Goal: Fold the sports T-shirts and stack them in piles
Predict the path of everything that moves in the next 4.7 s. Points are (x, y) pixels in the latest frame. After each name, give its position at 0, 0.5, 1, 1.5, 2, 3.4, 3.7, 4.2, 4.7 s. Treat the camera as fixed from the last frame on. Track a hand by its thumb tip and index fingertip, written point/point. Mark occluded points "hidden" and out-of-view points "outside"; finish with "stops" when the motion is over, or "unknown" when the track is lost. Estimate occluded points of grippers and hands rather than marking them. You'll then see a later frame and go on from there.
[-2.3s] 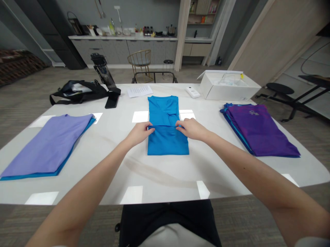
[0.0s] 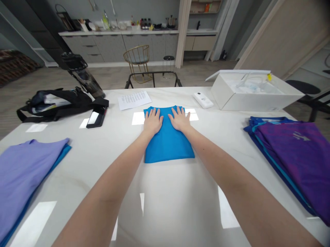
bright blue T-shirt: (168, 135) (168, 135) (168, 135) (167, 138) (169, 148) (176, 190) (176, 183) (175, 182) (183, 197)
left hand: (163, 117)/(161, 111) (166, 139)/(167, 130) (169, 162)/(169, 147) (149, 167)/(153, 160) (144, 182)/(147, 176) (153, 155)/(153, 155) (152, 150)/(152, 147) (157, 150)/(152, 148) (178, 166)/(172, 150)
right hand: (169, 114)/(172, 108) (168, 139)/(166, 129) (173, 159)/(171, 145) (195, 163)/(191, 156) (197, 173)/(194, 170) (192, 161)/(196, 161) (192, 153)/(194, 150) (189, 153)/(195, 152) (210, 165)/(208, 154)

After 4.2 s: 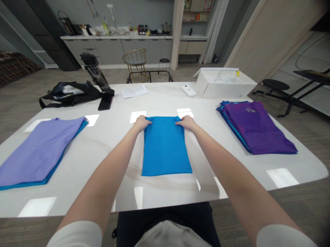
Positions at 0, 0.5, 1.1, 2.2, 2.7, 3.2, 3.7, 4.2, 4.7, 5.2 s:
bright blue T-shirt: (166, 145) (168, 144) (210, 140) (266, 137) (251, 127) (256, 126) stops
lavender printed T-shirt: (40, 150) (40, 150) (40, 150) (40, 150) (40, 150) (40, 150) (40, 150) (40, 150) (40, 150) (32, 150)
left hand: (152, 123)/(149, 122) (164, 121)/(161, 115) (206, 112)/(203, 111) (246, 113)/(242, 113) (232, 104)/(230, 97) (261, 125)/(260, 116) (255, 153)/(255, 145) (192, 149)/(193, 149) (136, 153)/(140, 152) (61, 158)/(60, 152)
right hand: (175, 124)/(180, 124) (186, 123)/(185, 118) (249, 128)/(249, 131) (291, 110)/(286, 107) (261, 103)/(264, 97) (266, 117)/(265, 112) (277, 146)/(276, 138) (199, 146)/(196, 147) (143, 147)/(142, 148) (78, 150)/(74, 149)

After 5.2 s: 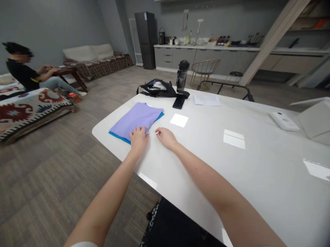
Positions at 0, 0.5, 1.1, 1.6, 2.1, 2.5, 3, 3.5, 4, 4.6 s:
lavender printed T-shirt: (135, 121) (139, 117) (189, 133) (200, 140) (207, 151) (216, 160) (220, 167) (222, 172) (224, 168) (227, 162)
left hand: (147, 134)/(147, 130) (146, 123)/(146, 122) (221, 152)/(223, 152) (214, 156)/(221, 155) (235, 173)/(230, 173) (222, 165)/(229, 159) (237, 183)/(239, 180) (234, 156)/(229, 157) (225, 157)/(228, 157) (236, 177)/(236, 179)
right hand: (158, 134)/(155, 132) (155, 118)/(153, 118) (249, 160)/(245, 160) (270, 174)/(264, 177) (246, 185)/(245, 187) (244, 175)/(240, 165) (248, 174)/(243, 172) (263, 169)/(257, 167) (293, 170)/(288, 167) (263, 169)/(258, 162)

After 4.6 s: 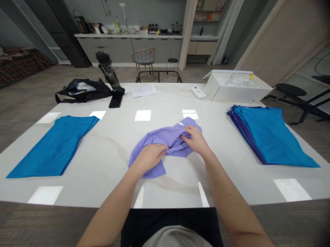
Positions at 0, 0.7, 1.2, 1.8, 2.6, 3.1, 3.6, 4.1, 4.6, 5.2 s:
lavender printed T-shirt: (165, 141) (165, 139) (165, 137) (165, 140) (162, 137) (155, 130) (160, 134) (161, 132) (166, 128) (164, 126)
left hand: (165, 151)/(167, 153) (156, 138)/(147, 128) (130, 129)/(130, 129) (166, 140)/(169, 136) (156, 139)/(159, 140) (113, 110)/(113, 112) (154, 123)/(158, 118) (147, 106)/(149, 105) (151, 106)/(146, 111) (123, 103)/(124, 102)
right hand: (183, 135)/(180, 131) (192, 127)/(195, 123) (195, 131)/(193, 128) (179, 139)/(175, 131) (193, 125)/(191, 124) (202, 122)/(198, 120) (181, 130)/(181, 125) (193, 129)/(193, 130) (195, 112)/(200, 110) (214, 114)/(213, 111)

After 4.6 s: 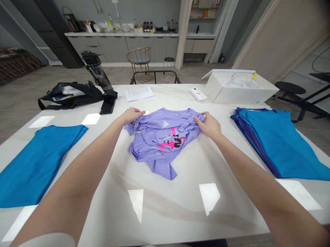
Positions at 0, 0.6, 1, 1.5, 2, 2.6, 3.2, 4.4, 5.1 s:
lavender printed T-shirt: (164, 136) (162, 135) (163, 134) (162, 133) (164, 132) (162, 128) (164, 126) (167, 157) (170, 160)
left hand: (146, 113)/(142, 117) (115, 110)/(115, 108) (140, 116)/(143, 116) (152, 110)/(149, 107) (126, 117)/(123, 113) (110, 106)/(108, 106) (161, 156)/(161, 143) (144, 206)/(157, 193) (138, 217)/(143, 207)
right hand: (196, 117)/(202, 115) (218, 119)/(216, 116) (197, 116)/(195, 114) (174, 110)/(174, 108) (201, 113)/(203, 111) (214, 104)/(215, 104) (168, 150)/(170, 143) (210, 206)/(198, 196) (240, 210)/(228, 202)

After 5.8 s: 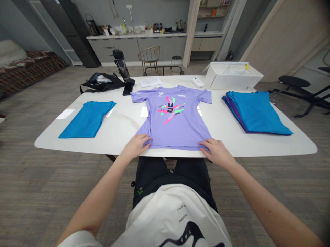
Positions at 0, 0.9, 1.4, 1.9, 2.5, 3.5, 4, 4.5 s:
left hand: (149, 144)/(152, 140) (145, 140)/(147, 136) (137, 142)/(140, 138) (132, 144)/(136, 142) (132, 150)/(137, 149) (161, 119)/(161, 119) (158, 101)/(158, 99) (146, 93)/(144, 94)
right hand: (203, 148)/(200, 145) (201, 144)/(200, 144) (215, 143)/(212, 141) (222, 143)/(220, 141) (223, 148)/(218, 146) (188, 117)/(186, 117) (174, 101)/(172, 101) (157, 91)/(157, 92)

